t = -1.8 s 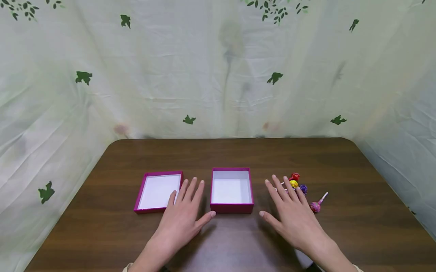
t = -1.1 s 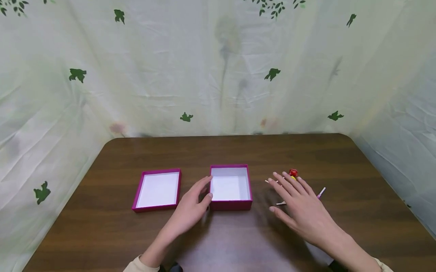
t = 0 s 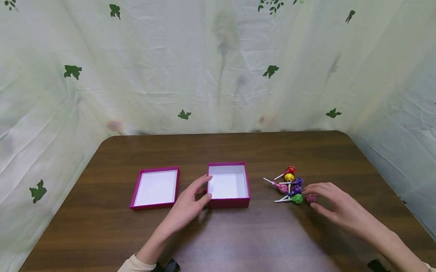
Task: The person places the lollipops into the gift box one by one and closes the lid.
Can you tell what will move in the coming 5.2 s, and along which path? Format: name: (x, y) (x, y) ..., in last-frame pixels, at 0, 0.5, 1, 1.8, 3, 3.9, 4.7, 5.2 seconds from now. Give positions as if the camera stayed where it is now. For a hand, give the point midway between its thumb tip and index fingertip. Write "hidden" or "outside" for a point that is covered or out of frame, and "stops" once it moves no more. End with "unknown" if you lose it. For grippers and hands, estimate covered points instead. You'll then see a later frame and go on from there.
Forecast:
pink lollipop: (311, 199) (311, 199) (308, 198) (302, 192) (271, 180) (245, 172) (228, 169) (218, 173)
right hand: (301, 201) (305, 200) (302, 201) (296, 195) (266, 183) (240, 175) (221, 171) (211, 174)

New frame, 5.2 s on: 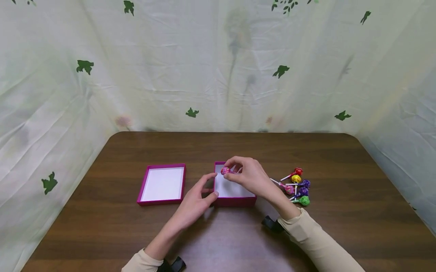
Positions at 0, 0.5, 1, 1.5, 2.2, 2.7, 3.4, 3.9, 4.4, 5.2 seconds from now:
pink lollipop: (226, 172) (221, 174) (219, 177) stops
pink and red lollipop: (289, 190) (289, 190) (289, 190) (289, 190) (289, 190) (289, 190) (289, 190) (289, 190) (286, 189) (280, 195)
right hand: (218, 172) (215, 175) (211, 177) (212, 177) (215, 172) (228, 178) (259, 189) (273, 191) (271, 191) (273, 197)

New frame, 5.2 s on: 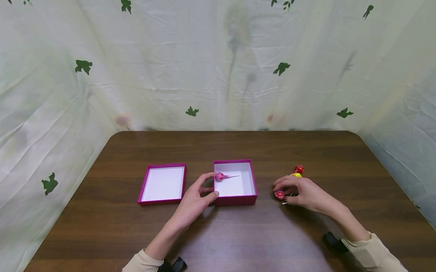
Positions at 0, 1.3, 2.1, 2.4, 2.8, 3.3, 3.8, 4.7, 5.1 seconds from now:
pink and red lollipop: (280, 195) (274, 186) (262, 177) (258, 173) (247, 171) (232, 174) (222, 177) (219, 181) (219, 181)
right hand: (274, 196) (266, 189) (255, 179) (251, 175) (241, 172) (225, 176) (215, 179) stops

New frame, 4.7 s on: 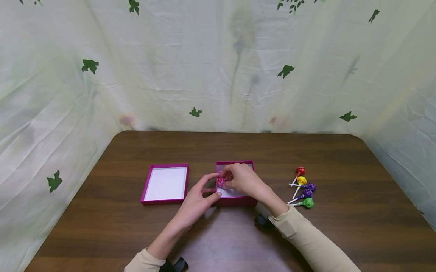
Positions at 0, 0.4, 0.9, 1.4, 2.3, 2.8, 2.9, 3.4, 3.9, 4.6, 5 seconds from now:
right hand: (216, 183) (216, 182) (216, 182) (218, 176) (236, 181) (259, 186) (263, 187) (283, 195) (291, 201) (292, 205) (287, 206)

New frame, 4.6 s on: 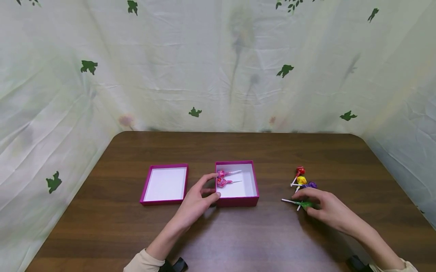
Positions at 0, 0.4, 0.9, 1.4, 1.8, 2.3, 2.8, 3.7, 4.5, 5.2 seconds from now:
green lollipop: (306, 204) (299, 203) (296, 207) (294, 207) (289, 202) (281, 197) (277, 194) (255, 180) (232, 181) (225, 184)
right hand: (292, 205) (287, 206) (287, 210) (285, 210) (281, 205) (273, 199) (270, 196) (246, 182) (223, 182) (218, 187)

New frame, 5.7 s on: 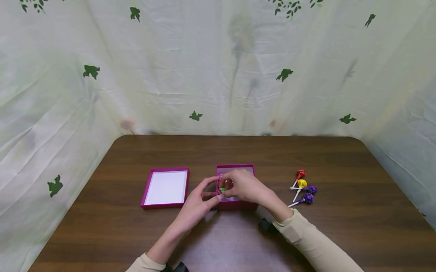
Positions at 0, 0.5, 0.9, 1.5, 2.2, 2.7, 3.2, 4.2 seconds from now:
right hand: (215, 194) (218, 192) (218, 190) (227, 181) (266, 190) (288, 197) (295, 198) (295, 204)

